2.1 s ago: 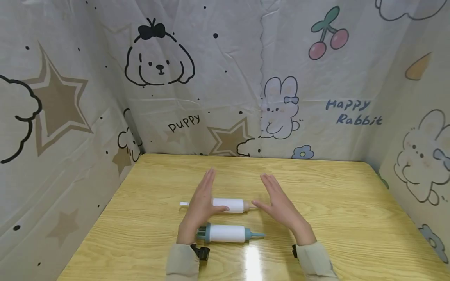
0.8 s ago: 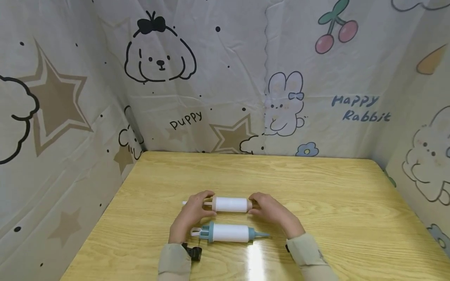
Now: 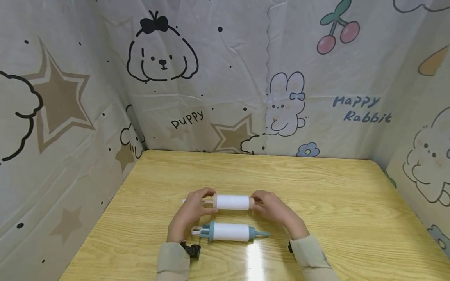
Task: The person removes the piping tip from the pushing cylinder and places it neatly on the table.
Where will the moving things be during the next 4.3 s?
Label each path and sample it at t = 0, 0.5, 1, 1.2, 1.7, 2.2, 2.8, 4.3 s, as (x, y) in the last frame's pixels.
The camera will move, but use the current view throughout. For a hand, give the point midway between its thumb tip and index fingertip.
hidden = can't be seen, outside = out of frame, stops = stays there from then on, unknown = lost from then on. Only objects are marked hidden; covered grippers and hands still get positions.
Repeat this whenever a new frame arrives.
white and pink piping cylinder: (231, 202) (231, 198) (234, 197) (238, 197) (250, 197) (254, 197) (253, 197) (250, 200)
pink screw ring: (252, 203) (254, 198) (257, 197) (261, 197) (273, 198) (278, 198) (277, 198) (274, 202)
pink piping tip: hidden (262, 199) (265, 198) (270, 198) (282, 198) (287, 199) (285, 200) (284, 204)
left hand: (217, 199) (217, 195) (219, 194) (223, 194) (234, 194) (238, 194) (237, 195) (234, 196)
right hand: (249, 202) (251, 199) (253, 198) (258, 198) (269, 197) (274, 197) (278, 193) (270, 202)

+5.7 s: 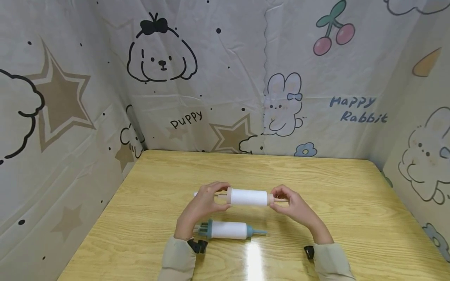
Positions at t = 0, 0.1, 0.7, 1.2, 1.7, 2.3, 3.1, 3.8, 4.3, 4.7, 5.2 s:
white and pink piping cylinder: (246, 197) (246, 197) (245, 197) (245, 197) (246, 196) (244, 196) (243, 197) (241, 197) (238, 205) stops
left hand: (231, 194) (230, 194) (230, 194) (230, 194) (230, 194) (230, 194) (228, 194) (226, 195) (224, 201) stops

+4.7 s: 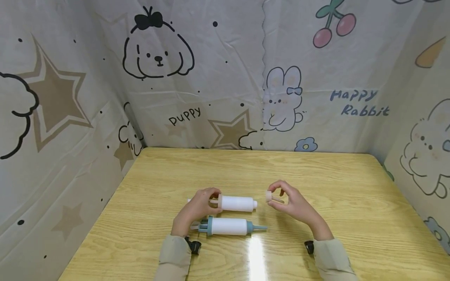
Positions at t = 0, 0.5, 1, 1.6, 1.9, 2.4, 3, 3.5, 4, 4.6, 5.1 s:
pink screw ring: (269, 196) (268, 196) (267, 197) (264, 197) (260, 198) (256, 199) stops
pink piping tip: (277, 200) (276, 200) (276, 201) (272, 201) (269, 202) (266, 203) (262, 201) (260, 200) (249, 200) stops
left hand: (223, 200) (221, 200) (221, 197) (233, 192) (242, 195) (253, 199) (250, 197) stops
right hand: (267, 196) (266, 196) (265, 197) (262, 197) (259, 198) (254, 199) (263, 202) (263, 202) (259, 203) (258, 203) (252, 200)

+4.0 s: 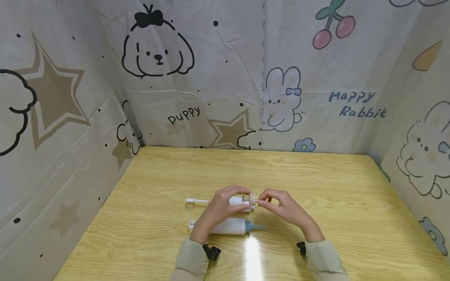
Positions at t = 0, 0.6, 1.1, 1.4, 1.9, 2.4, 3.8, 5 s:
pink screw ring: (252, 200) (252, 201) (253, 198) (255, 197) (267, 197) (284, 197) (314, 200) (307, 211)
pink piping tip: (247, 199) (247, 201) (246, 199) (246, 197) (246, 195) (253, 195) (280, 199) (279, 200)
left hand: (250, 199) (249, 200) (247, 199) (246, 197) (245, 194) (252, 194) (279, 197) (279, 199)
right hand: (258, 202) (257, 203) (250, 200) (252, 198) (264, 197) (281, 197) (309, 199) (304, 209)

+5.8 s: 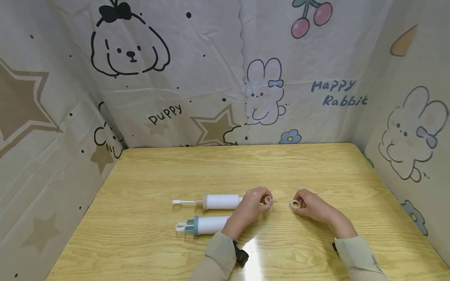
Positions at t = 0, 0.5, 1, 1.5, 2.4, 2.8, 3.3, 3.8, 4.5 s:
left hand: (271, 199) (270, 202) (265, 204) (266, 205) (268, 198) (253, 203) (225, 210) (200, 216) (196, 223)
right hand: (290, 204) (291, 205) (291, 205) (291, 206) (287, 199) (271, 205) (247, 212) (234, 220) (235, 224)

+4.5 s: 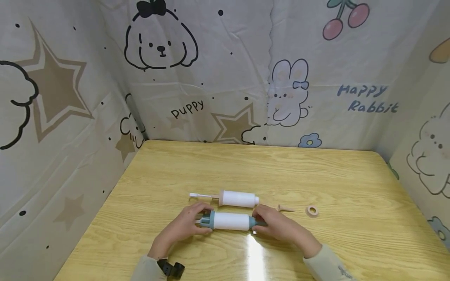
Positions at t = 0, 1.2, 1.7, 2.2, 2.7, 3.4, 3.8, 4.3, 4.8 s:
white and teal piping cylinder: (230, 221) (251, 210) (265, 212) (261, 211) (259, 210) (256, 210) stops
left hand: (213, 218) (230, 206) (243, 209) (240, 208) (238, 207) (234, 206) stops
right hand: (251, 222) (274, 211) (288, 214) (289, 206) (285, 212) (278, 211) (276, 211) (281, 208) (276, 209)

